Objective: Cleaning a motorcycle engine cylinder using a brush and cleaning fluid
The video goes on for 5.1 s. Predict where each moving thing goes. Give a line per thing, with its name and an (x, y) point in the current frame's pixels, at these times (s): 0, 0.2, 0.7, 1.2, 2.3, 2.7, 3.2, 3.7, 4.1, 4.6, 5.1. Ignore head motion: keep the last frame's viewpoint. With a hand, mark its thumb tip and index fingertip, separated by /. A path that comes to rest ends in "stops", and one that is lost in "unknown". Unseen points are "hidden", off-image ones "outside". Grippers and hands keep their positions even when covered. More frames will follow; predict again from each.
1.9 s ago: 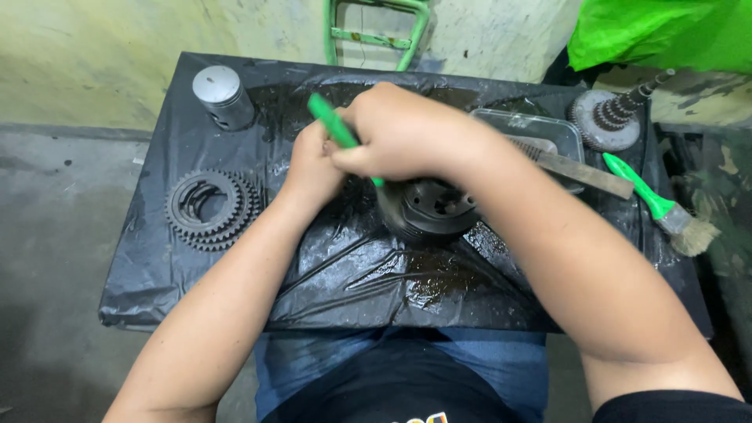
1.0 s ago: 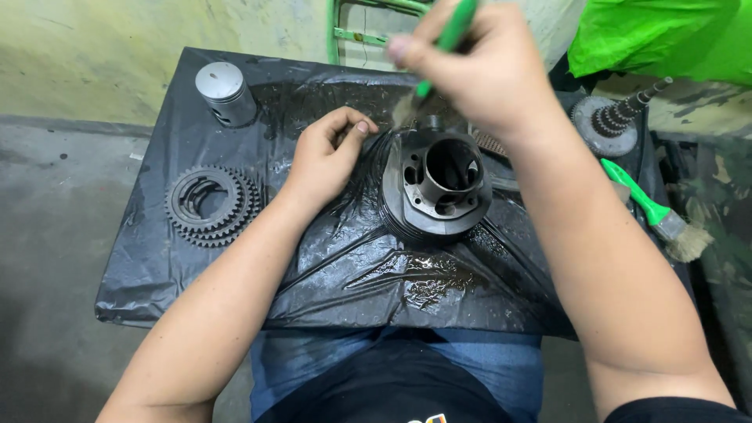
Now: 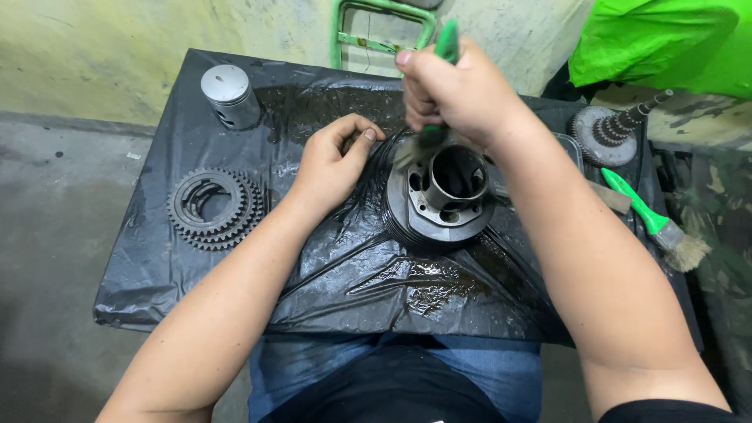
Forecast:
green-handled paintbrush: (436, 108) (419, 119) (433, 108) (469, 104) (532, 114) (558, 139) (555, 145) (550, 146) (553, 148) (559, 157) (553, 155)
right hand: (397, 61)/(438, 95) (377, 92)/(409, 129) (395, 57)/(435, 87) (432, 50)/(459, 85) (570, 42)/(540, 82) (607, 69)/(603, 53) (642, 75)/(604, 115) (656, 103)/(606, 128) (656, 104)/(607, 129) (664, 104)/(613, 133) (659, 114)/(607, 139)

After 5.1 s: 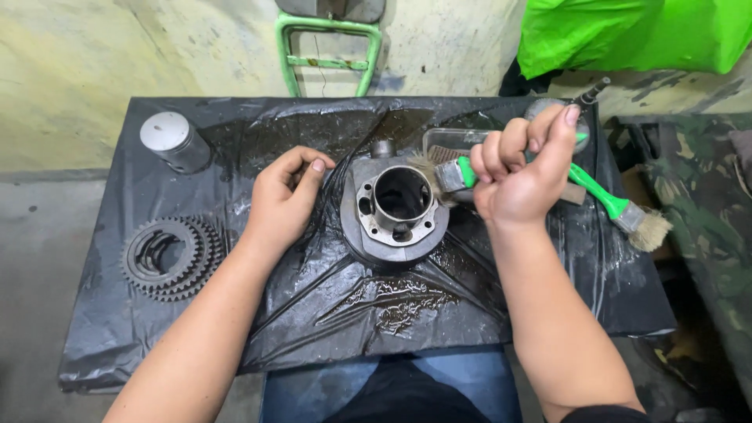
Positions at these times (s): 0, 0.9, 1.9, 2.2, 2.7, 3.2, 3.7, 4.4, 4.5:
green-handled paintbrush: (489, 165) (493, 161) (499, 162) (508, 155) (516, 151) (519, 205) (488, 260) (491, 246) (474, 268)
left hand: (319, 159)/(332, 160) (320, 160)/(333, 161) (320, 165)/(331, 170) (346, 187)/(353, 181) (346, 206)/(348, 173) (342, 216)/(351, 206) stops
right hand: (578, 115)/(536, 143) (584, 112)/(541, 139) (573, 91)/(540, 133) (597, 103)/(550, 131) (605, 89)/(565, 119) (611, 182)/(565, 228) (595, 244)/(545, 283) (582, 257)/(529, 287) (576, 272)/(521, 305)

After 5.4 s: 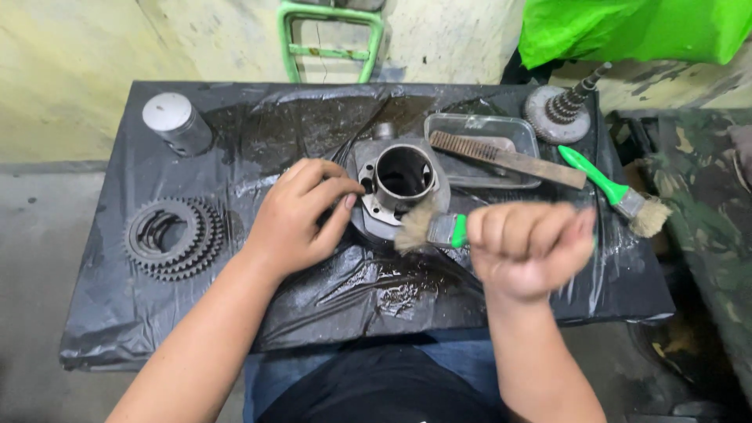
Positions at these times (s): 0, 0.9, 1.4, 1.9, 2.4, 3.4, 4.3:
green-handled paintbrush: (484, 233) (501, 219) (478, 237) (401, 238) (370, 237) (377, 232) (388, 232)
left hand: (353, 195)/(359, 192) (350, 195)/(358, 188) (352, 198)/(360, 194) (330, 189)/(346, 172) (326, 189)/(342, 171) (335, 190)/(347, 176) (326, 185)/(340, 170)
right hand: (598, 214)/(541, 254) (610, 200)/(557, 234) (588, 219)/(533, 258) (470, 243)/(435, 279) (392, 235)/(393, 273) (416, 248)/(406, 267) (390, 200)/(398, 254)

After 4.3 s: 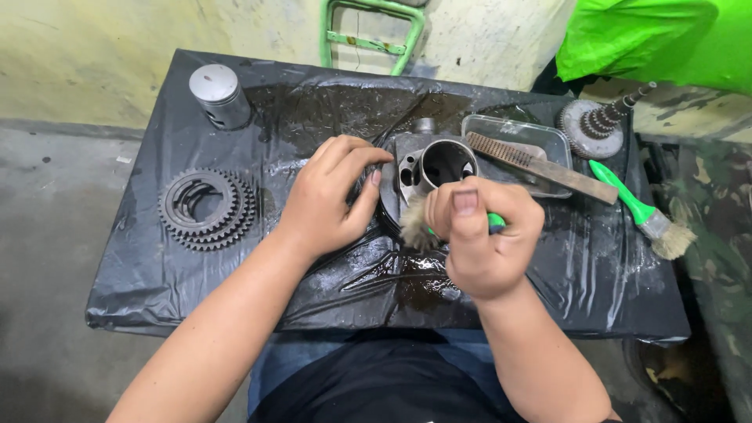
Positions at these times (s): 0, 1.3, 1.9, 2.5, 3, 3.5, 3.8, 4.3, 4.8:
green-handled paintbrush: (447, 222) (553, 187) (553, 186) (553, 194) (549, 199) (554, 186) (552, 195) (552, 189) (553, 187)
left hand: (374, 172)/(389, 158) (379, 176)/(389, 162) (382, 173)/(396, 163) (378, 173)/(395, 167) (386, 176)/(400, 168) (386, 176)/(400, 168) (389, 179)/(401, 170) stops
right hand: (457, 190)/(449, 245) (679, 162)/(612, 194) (664, 155)/(608, 184) (665, 162)/(612, 193) (657, 162)/(608, 192) (662, 166)/(609, 189) (662, 163)/(609, 192) (652, 155)/(605, 181) (652, 157)/(606, 186)

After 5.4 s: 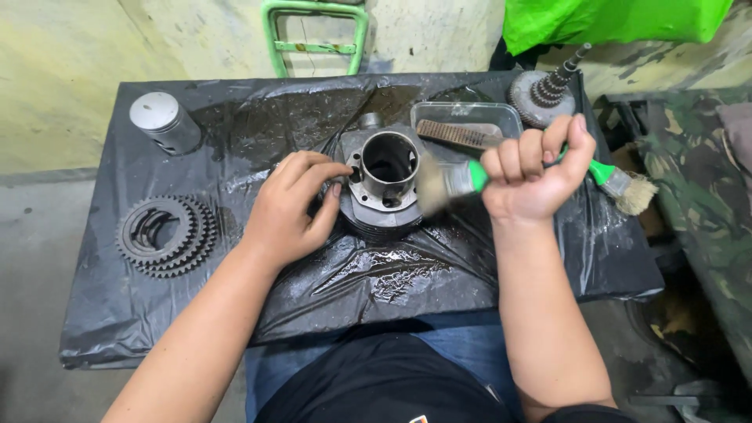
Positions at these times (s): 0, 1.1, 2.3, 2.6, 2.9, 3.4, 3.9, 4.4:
green-handled paintbrush: (498, 170) (484, 176) (477, 172) (458, 167) (453, 148) (483, 126) (486, 122) (479, 119)
left hand: (335, 181)/(347, 171) (336, 183)/(348, 179) (337, 196)/(350, 187) (336, 197)/(350, 187) (328, 191)/(344, 183) stops
right hand: (583, 123)/(550, 157) (536, 100)/(528, 140) (492, 58)/(479, 124) (447, 62)/(440, 124) (488, 29)/(460, 94) (555, 35)/(521, 86) (554, 36)/(521, 85) (581, 58)/(527, 103)

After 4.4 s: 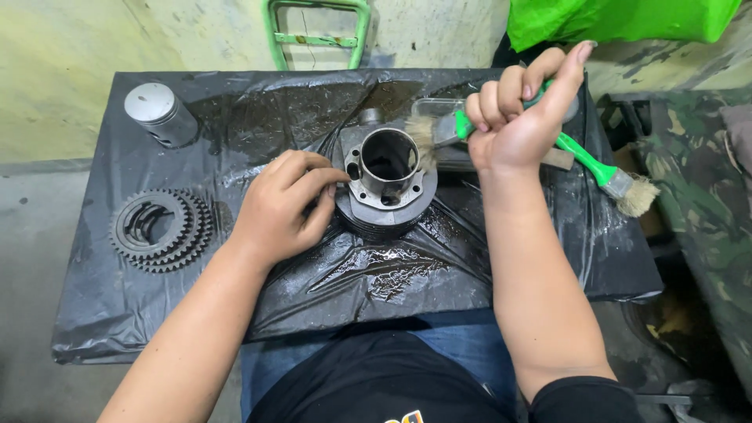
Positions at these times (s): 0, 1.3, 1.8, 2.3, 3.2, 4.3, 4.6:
left hand: (330, 185)/(345, 176) (332, 186)/(343, 170) (329, 184)/(330, 187) (360, 301)/(298, 307) (330, 159)/(337, 152) (301, 122)/(300, 129) (320, 134)/(328, 114)
right hand: (590, 54)/(532, 99) (569, 49)/(520, 97) (544, 46)/(515, 87) (534, 43)/(516, 84) (534, 46)/(516, 82) (555, 34)/(522, 88) (568, 59)/(517, 96)

